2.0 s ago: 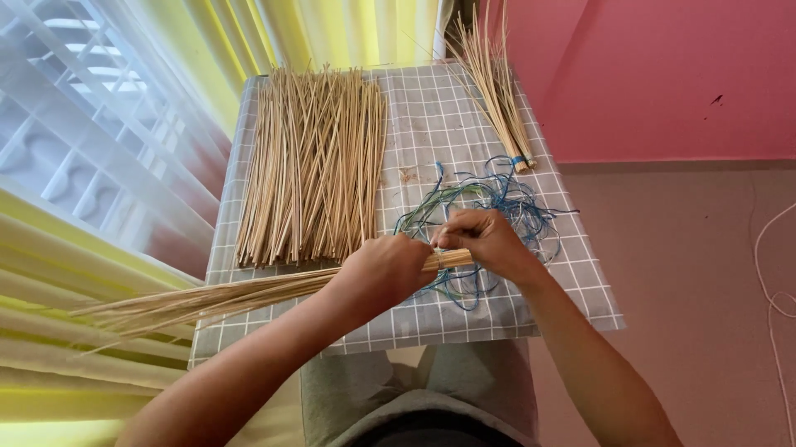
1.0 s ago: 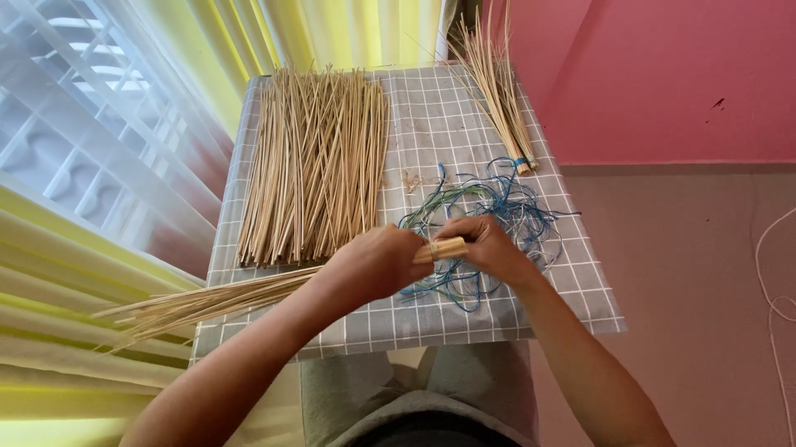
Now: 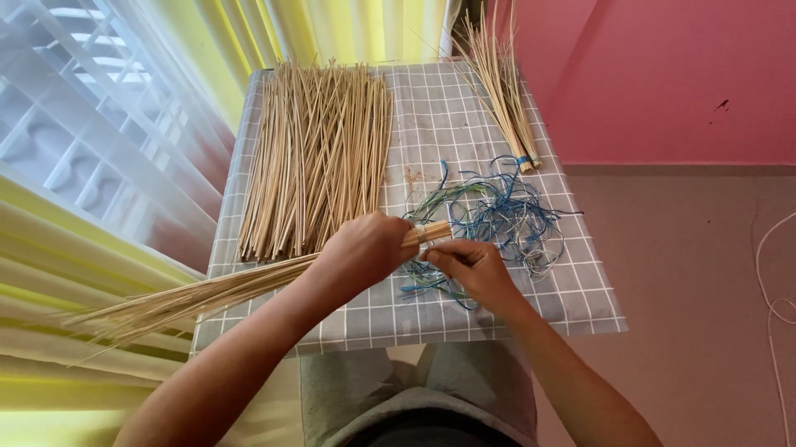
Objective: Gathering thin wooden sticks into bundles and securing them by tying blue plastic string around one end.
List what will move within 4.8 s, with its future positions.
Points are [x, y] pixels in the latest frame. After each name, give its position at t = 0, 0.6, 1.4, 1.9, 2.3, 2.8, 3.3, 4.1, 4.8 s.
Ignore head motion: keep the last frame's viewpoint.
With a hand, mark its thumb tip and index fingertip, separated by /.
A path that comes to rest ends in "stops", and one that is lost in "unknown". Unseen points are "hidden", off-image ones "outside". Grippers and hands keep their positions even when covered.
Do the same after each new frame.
bundle of thin wooden sticks: [276, 277] [284, 287] [274, 285] [266, 273] [272, 278] [278, 280] [268, 279] [250, 274] [273, 290]
pale plastic string: [422, 238] [434, 253] [426, 244] [411, 223] [426, 239] [429, 237] [428, 238] [410, 230] [424, 242]
left hand: [411, 250]/[403, 241] [418, 276]/[413, 263] [407, 262]/[403, 255] [399, 231]/[392, 228] [409, 257]/[406, 250] [415, 257]/[410, 245] [409, 257]/[405, 246] [387, 238]/[384, 228] [408, 262]/[402, 255]
right hand: [432, 261]/[427, 254] [434, 232]/[431, 223] [433, 226]/[429, 223] [425, 255]/[421, 248] [440, 218]/[435, 214] [440, 244]/[434, 247] [444, 217]/[441, 215] [441, 264]/[440, 256] [435, 244]/[429, 244]

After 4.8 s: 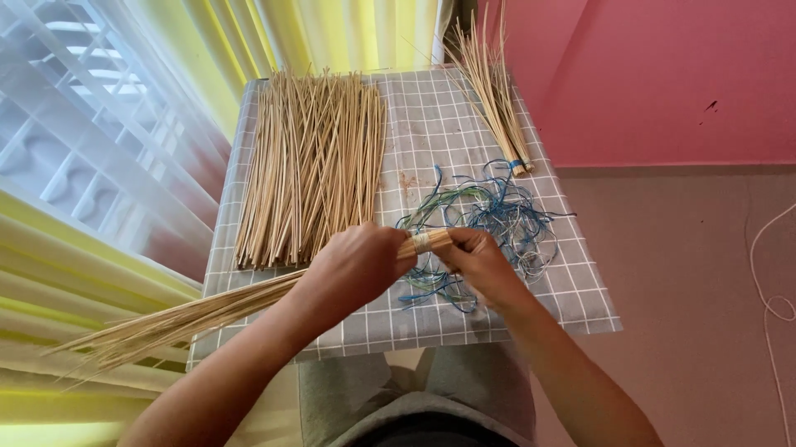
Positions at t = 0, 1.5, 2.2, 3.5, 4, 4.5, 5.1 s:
bundle of thin wooden sticks: [271, 292] [263, 300] [274, 304] [362, 384] [372, 386] [378, 392] [376, 393]
pale plastic string: [422, 243] [411, 242] [437, 277] [438, 269] [442, 258] [437, 259] [433, 259]
left hand: [405, 263]/[400, 256] [394, 257]/[388, 248] [415, 295]/[410, 286] [434, 279]/[407, 327] [442, 264]/[420, 310] [439, 262]/[418, 313] [431, 261]/[415, 312]
right hand: [432, 245]/[426, 245] [432, 276]/[424, 270] [445, 243]/[438, 239] [501, 296]/[483, 301] [500, 271]/[488, 275] [472, 277]/[474, 266] [468, 272]/[474, 257]

